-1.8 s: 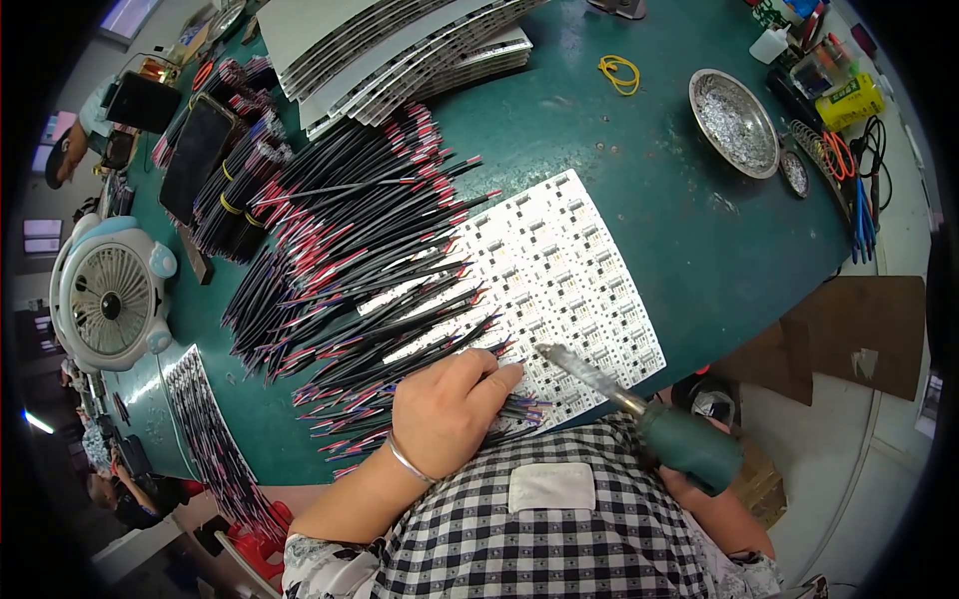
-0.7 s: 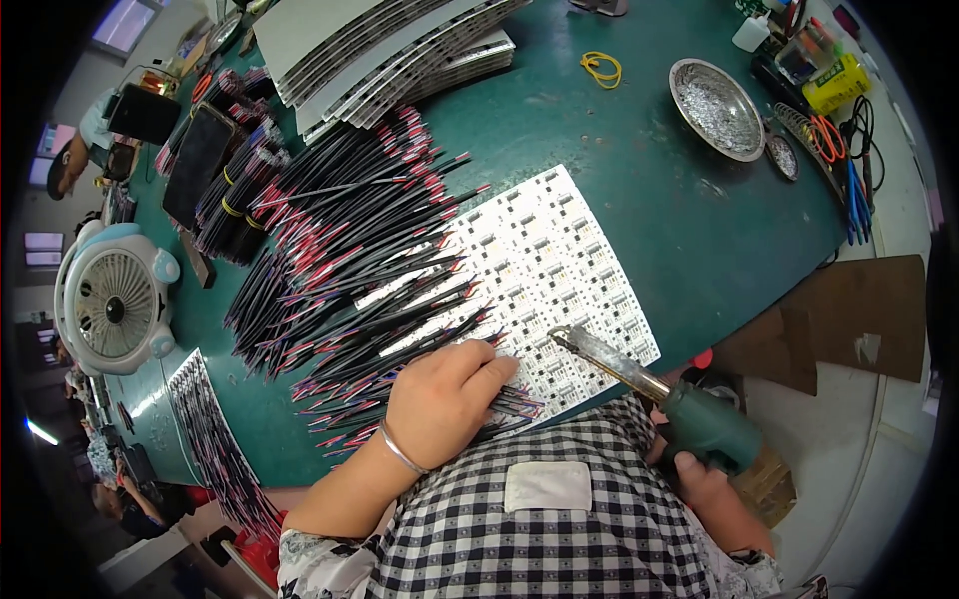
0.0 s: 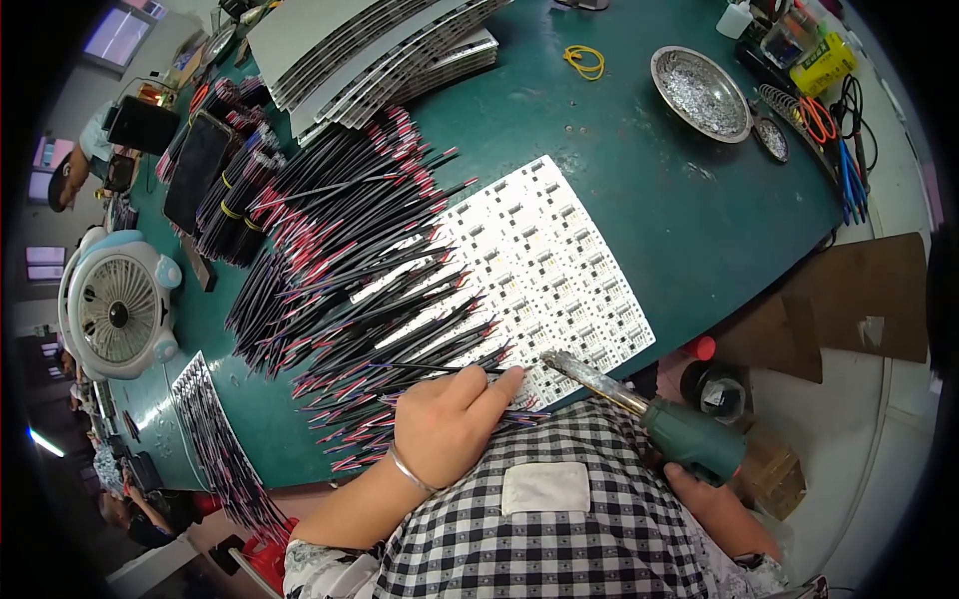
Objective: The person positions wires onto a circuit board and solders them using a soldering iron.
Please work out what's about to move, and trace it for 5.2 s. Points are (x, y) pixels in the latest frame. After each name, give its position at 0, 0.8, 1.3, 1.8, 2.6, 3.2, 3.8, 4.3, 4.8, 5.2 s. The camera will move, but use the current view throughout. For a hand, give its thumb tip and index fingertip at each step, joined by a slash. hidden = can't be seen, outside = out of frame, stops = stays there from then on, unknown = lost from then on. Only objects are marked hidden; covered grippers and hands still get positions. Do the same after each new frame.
green soldering gun: (671, 425) (653, 426) (665, 428) (658, 432) (624, 277) (686, 348) (655, 437) (652, 438) (663, 439) (655, 443)
white circuit board panel: (517, 283) (517, 283) (517, 283) (517, 283) (487, 285) (488, 301) stops
few black wires with purple ends: (490, 412) (491, 409) (491, 409) (495, 412) (431, 355) (455, 400) stops
left hand: (485, 405)/(517, 373) (493, 403)/(513, 372) (489, 402)/(508, 373) (496, 407)/(515, 376) (442, 379)/(474, 356) (481, 415)/(511, 390) (487, 415)/(512, 391) (485, 417)/(512, 393) (482, 418)/(510, 395) (486, 422)/(516, 400)
right hand: (656, 466)/(654, 440) (647, 459)/(645, 435) (653, 464)/(654, 438) (650, 464)/(647, 441) (620, 329)/(591, 277) (673, 404)/(641, 354) (646, 474)/(645, 448) stops

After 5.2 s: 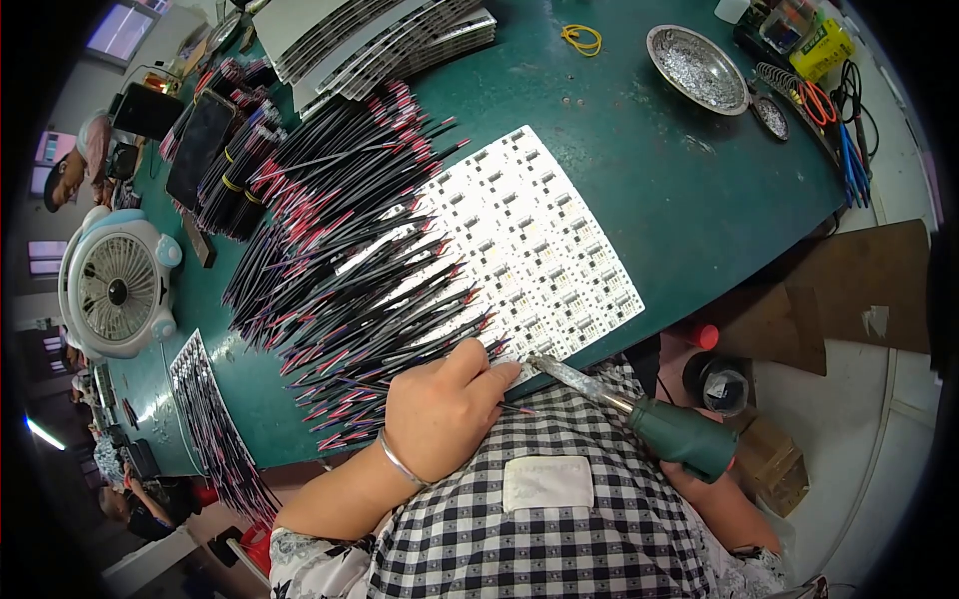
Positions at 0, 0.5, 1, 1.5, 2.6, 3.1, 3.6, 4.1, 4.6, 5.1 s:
green soldering gun: (658, 424) (725, 366) (738, 338) (729, 328) (743, 299) (754, 267) (755, 260) (761, 237) (730, 214) (715, 183)
bunch of black wires with red and white ends: (336, 120) (336, 120) (336, 120) (336, 128) (331, 140) outside (440, 48) (340, 139) (375, 220) (374, 243)
left hand: (481, 397)/(513, 372) (463, 400)/(492, 361) (275, 194)/(272, 177) (333, 158)/(334, 122) (332, 161)/(327, 135) outside (463, 20)/(461, 1) (357, 142)/(379, 110) (423, 225)/(429, 184) (419, 236)/(427, 206)
right hand: (652, 459)/(650, 433) (709, 428)/(698, 363) (730, 392)/(722, 345) (723, 386)/(696, 337) (738, 346)/(705, 312) (754, 316)/(723, 282) (756, 310)/(728, 273) (765, 287)/(742, 244) (744, 262)/(714, 228) (732, 232)/(696, 197)

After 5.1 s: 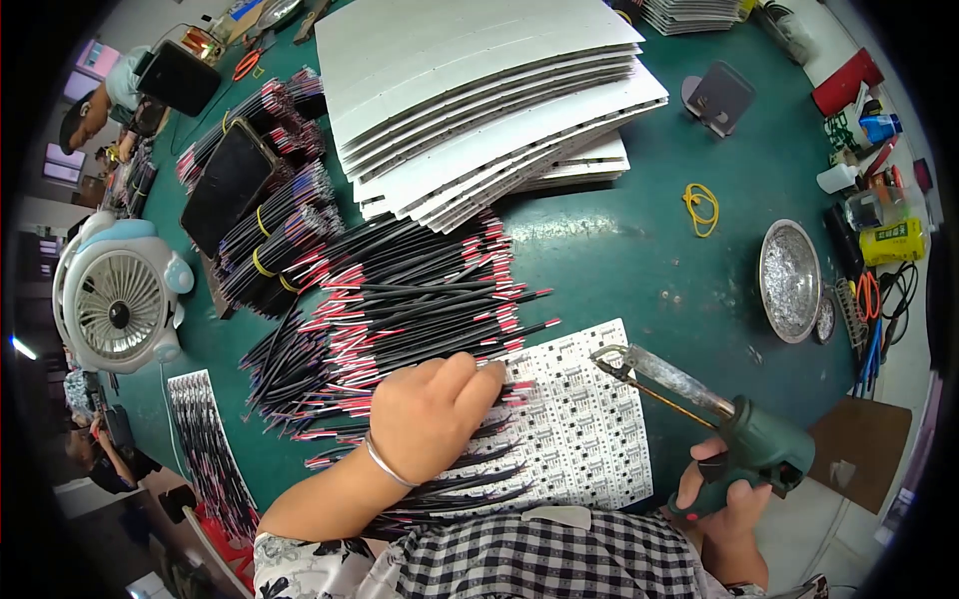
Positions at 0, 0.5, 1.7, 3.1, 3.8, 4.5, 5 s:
green soldering gun: (749, 428) (686, 445) (661, 452) (654, 456) (652, 459) (695, 452) (679, 472)
bunch of black wires with red and white ends: (435, 404) (450, 401) (454, 403) (454, 400) (453, 400) (449, 454) (456, 417)
left hand: (479, 397)/(494, 371) (502, 396)/(515, 374) (499, 398)/(521, 369) (500, 395)/(523, 373) (503, 394)/(522, 377) (496, 443)/(522, 407) (501, 419)/(526, 393)
right hand: (740, 486)/(729, 422) (665, 495)/(667, 445) (638, 495)/(636, 473) (636, 493)/(638, 456) (641, 495)/(638, 463) (675, 500)/(665, 450) (656, 514)/(654, 473)

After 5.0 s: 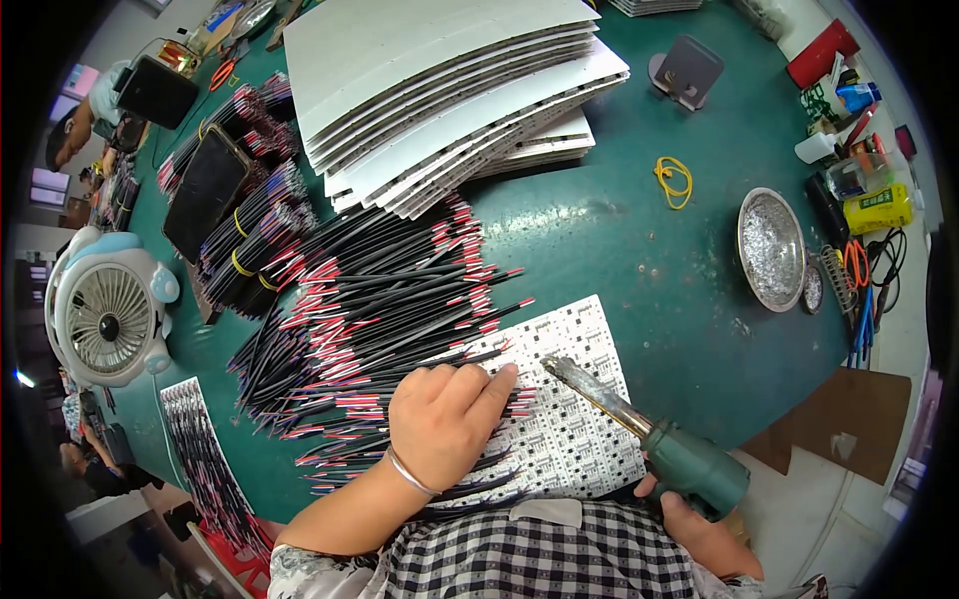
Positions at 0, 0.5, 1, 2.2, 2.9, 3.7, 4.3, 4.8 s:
green soldering gun: (673, 451) (664, 448) (657, 446) (655, 444) (667, 445) (661, 447) (653, 440) (653, 441)
left hand: (485, 404)/(508, 376) (494, 399)/(513, 373) (498, 400)/(514, 376) stops
right hand: (652, 496)/(647, 454) (644, 487)/(639, 457) (638, 485)/(632, 460) (633, 488)/(634, 462) (643, 490)/(642, 451) (638, 485)/(636, 464) (635, 488)/(639, 446) (630, 486)/(630, 463)

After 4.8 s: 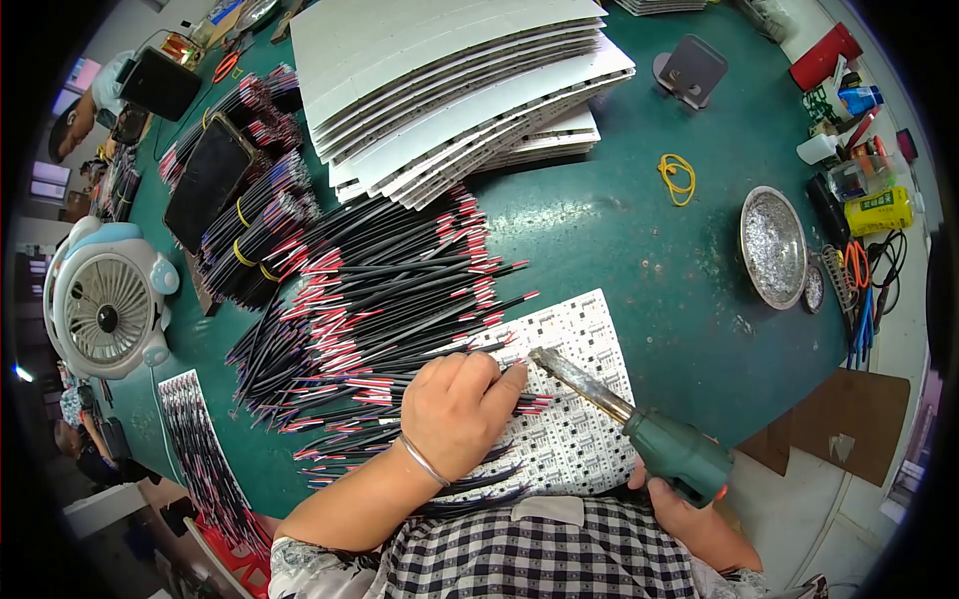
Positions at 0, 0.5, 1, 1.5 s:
green soldering gun: (655, 437) (650, 434) (679, 434) (661, 445)
right hand: (631, 482)/(632, 460) (632, 479)/(648, 435) (644, 481)/(647, 445) (641, 485)/(650, 446)

